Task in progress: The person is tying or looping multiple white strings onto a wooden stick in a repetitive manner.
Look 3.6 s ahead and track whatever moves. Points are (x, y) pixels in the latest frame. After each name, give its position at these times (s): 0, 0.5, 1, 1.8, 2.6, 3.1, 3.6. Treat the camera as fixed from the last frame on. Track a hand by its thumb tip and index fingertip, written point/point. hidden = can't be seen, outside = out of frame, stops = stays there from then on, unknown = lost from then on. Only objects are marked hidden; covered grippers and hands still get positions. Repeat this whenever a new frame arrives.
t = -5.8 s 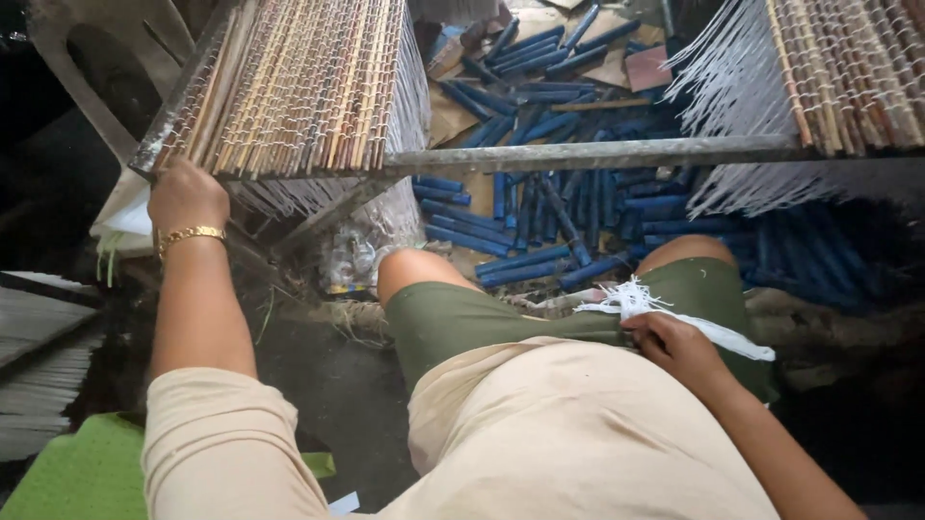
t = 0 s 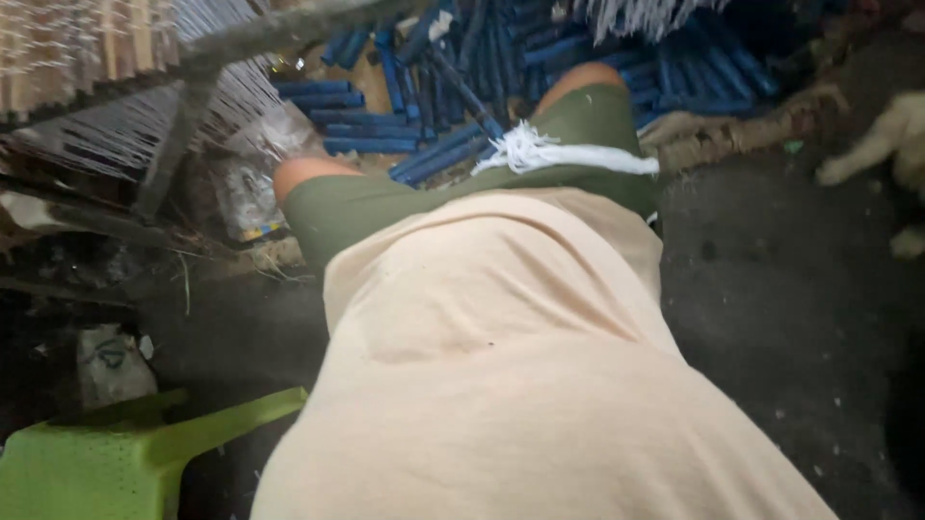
long wooden stick: hidden hidden hidden (747, 246) outside hidden hidden
bundle of white strings: (564, 155) (617, 157) (590, 107) (548, 126) (836, 179) (875, 214) (901, 237)
single loose white string: hidden hidden (651, 105) (651, 105) (651, 105) (651, 105) (664, 79)

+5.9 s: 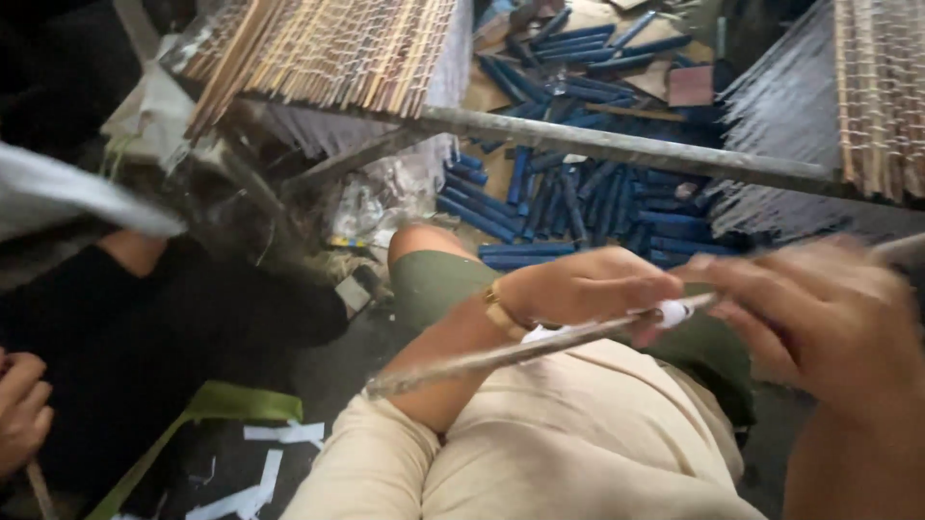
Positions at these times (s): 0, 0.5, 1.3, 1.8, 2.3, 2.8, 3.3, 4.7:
long wooden stick: (665, 313) (723, 238) (629, 200) (618, 180) (606, 179) (614, 179) (602, 176) (634, 181)
bundle of white strings: (665, 315) (647, 273) (652, 279) (662, 279) (655, 274) (642, 275) (645, 281) (674, 270)
left hand: (671, 274)/(646, 313) (582, 184)/(595, 207) (654, 246)/(655, 242) (593, 191)/(604, 186) (606, 197)/(617, 212) (659, 237)/(659, 237) (673, 259)/(670, 254) (607, 182)/(621, 215)
right hand: (709, 308)/(711, 252) (701, 237)/(693, 230) (712, 237)/(714, 229) (712, 236)/(713, 231) (705, 241)/(704, 231) (702, 240)/(701, 229) (689, 243)/(705, 236) (733, 236)/(724, 231)

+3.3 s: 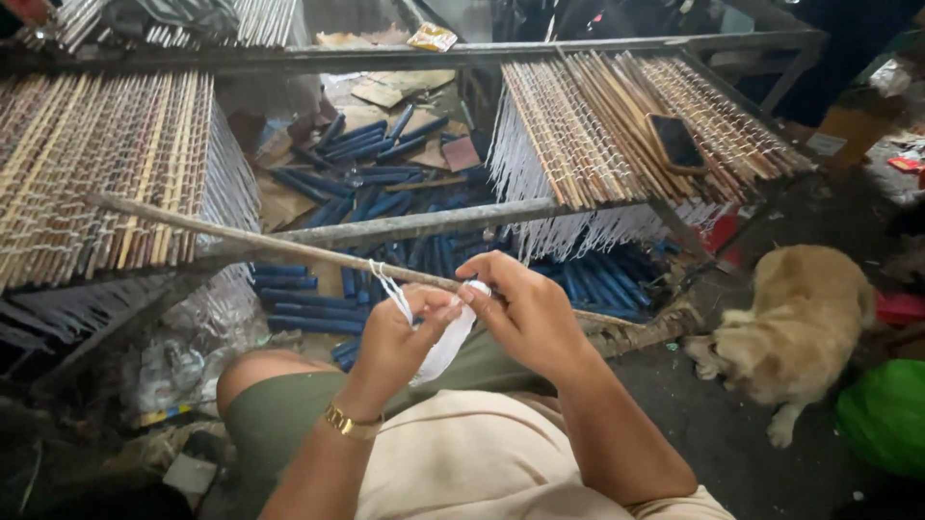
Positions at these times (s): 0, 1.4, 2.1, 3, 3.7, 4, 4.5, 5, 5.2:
long wooden stick: (373, 266) (405, 259) (452, 253) (517, 172) (522, 132) (456, 214) (410, 252) (390, 257) (433, 248)
bundle of white strings: (448, 337) (464, 319) (487, 308) (522, 257) (580, 246) (497, 272) (449, 322) (456, 316) (464, 306)
left hand: (463, 308)/(461, 305) (380, 269)/(401, 292) (265, 266)/(274, 248) (317, 313)/(330, 322) (379, 314)/(383, 316) (452, 253)/(472, 243) (410, 249)/(429, 245) (451, 287)/(462, 282) (399, 282)/(403, 272)
right hand: (461, 295)/(471, 284) (490, 277)/(484, 275) (509, 263)/(509, 259) (534, 170)/(550, 165) (609, 151)/(617, 151) (521, 222)/(514, 212) (483, 266)/(476, 257) (472, 273)/(470, 256) (475, 261)/(476, 253)

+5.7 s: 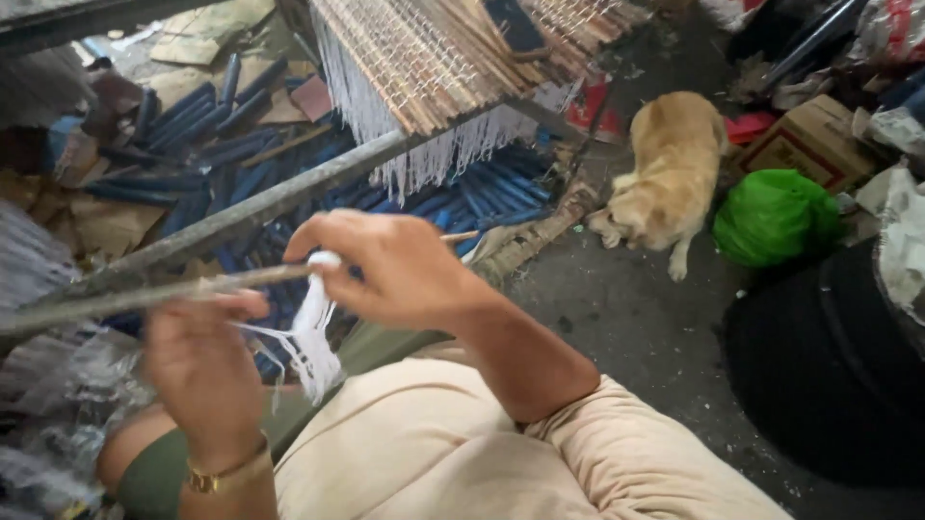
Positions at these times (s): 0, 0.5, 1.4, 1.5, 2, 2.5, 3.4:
long wooden stick: (231, 283) (86, 309) (169, 275) (167, 276) (159, 278) (137, 267) (230, 149)
bundle of white strings: (312, 332) (305, 314) (318, 296) (308, 300) (304, 320) (309, 312) (362, 221)
left hand: (231, 290)/(245, 297) (280, 285)/(297, 272) (298, 286)/(308, 277) (273, 285)/(294, 271) (176, 300)/(209, 286) (182, 292)/(193, 290) (129, 332)/(187, 348)
right hand: (324, 266)/(295, 253) (326, 258)/(309, 252) (315, 255)/(322, 249) (318, 254)/(322, 245) (329, 249)/(328, 247) (324, 247)/(325, 247) (364, 141)/(370, 143)

